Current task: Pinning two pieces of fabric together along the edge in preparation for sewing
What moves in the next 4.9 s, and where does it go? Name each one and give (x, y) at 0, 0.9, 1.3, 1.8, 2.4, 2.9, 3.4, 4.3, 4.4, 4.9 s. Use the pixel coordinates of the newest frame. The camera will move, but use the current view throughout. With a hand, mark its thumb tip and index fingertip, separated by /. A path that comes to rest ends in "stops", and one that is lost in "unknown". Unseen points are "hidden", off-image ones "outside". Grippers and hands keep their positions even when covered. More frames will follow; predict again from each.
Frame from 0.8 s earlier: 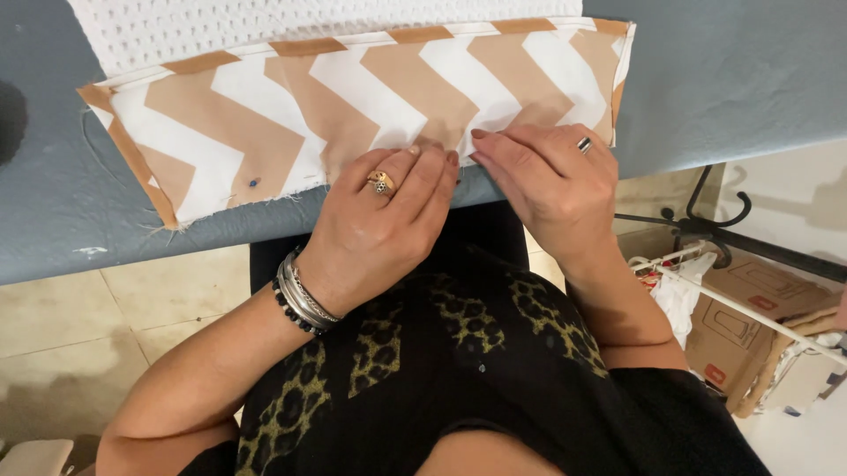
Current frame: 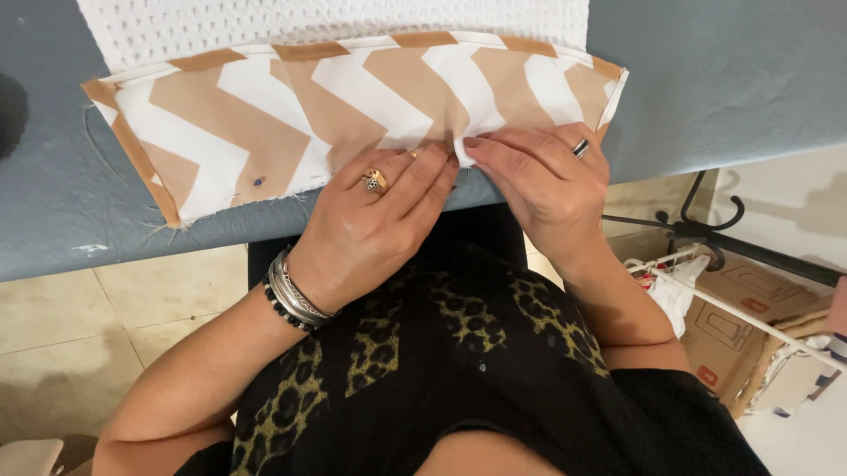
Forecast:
left hand: (433, 177)/(454, 160) (436, 171)/(446, 153) (431, 162)/(445, 162) (430, 162)/(450, 159) (430, 167)/(450, 165) (425, 168)/(449, 161) (427, 175)/(453, 156) (422, 169)/(447, 161) (423, 163)/(444, 163) (405, 161)/(440, 163)
right hand: (474, 145)/(473, 142) (506, 141)/(486, 151) (495, 140)/(497, 140) (507, 129)/(496, 130) (482, 135)/(463, 134) (486, 130)/(465, 139) (487, 127)/(458, 135) (458, 38)/(491, 52) (458, 41)/(488, 53) (624, 89)/(646, 59)

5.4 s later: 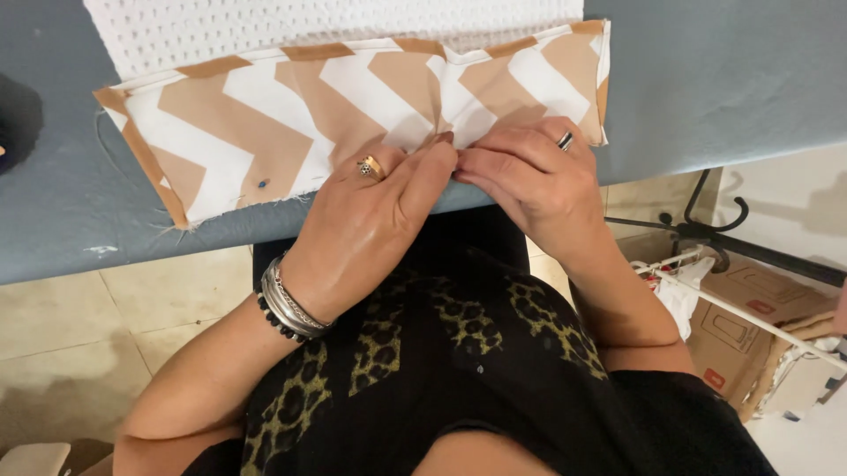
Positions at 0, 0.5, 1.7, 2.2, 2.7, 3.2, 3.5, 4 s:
tan and white chevron fabric strip with folded edges: (364, 119) (364, 120) (354, 119) (350, 121) (352, 123) (370, 134) (365, 124) (331, 116)
left hand: (416, 167)/(440, 161) (407, 178)/(459, 127) (425, 215)/(449, 166) (423, 215)/(448, 168) (420, 222)/(447, 172) (428, 204)/(434, 203) (440, 200)/(440, 211) (427, 215)/(447, 176)
right hand: (456, 165)/(460, 154) (451, 164)/(455, 155) (452, 78)/(425, 62) (487, 149)/(437, 132) (468, 85)/(427, 70) outside outside outside

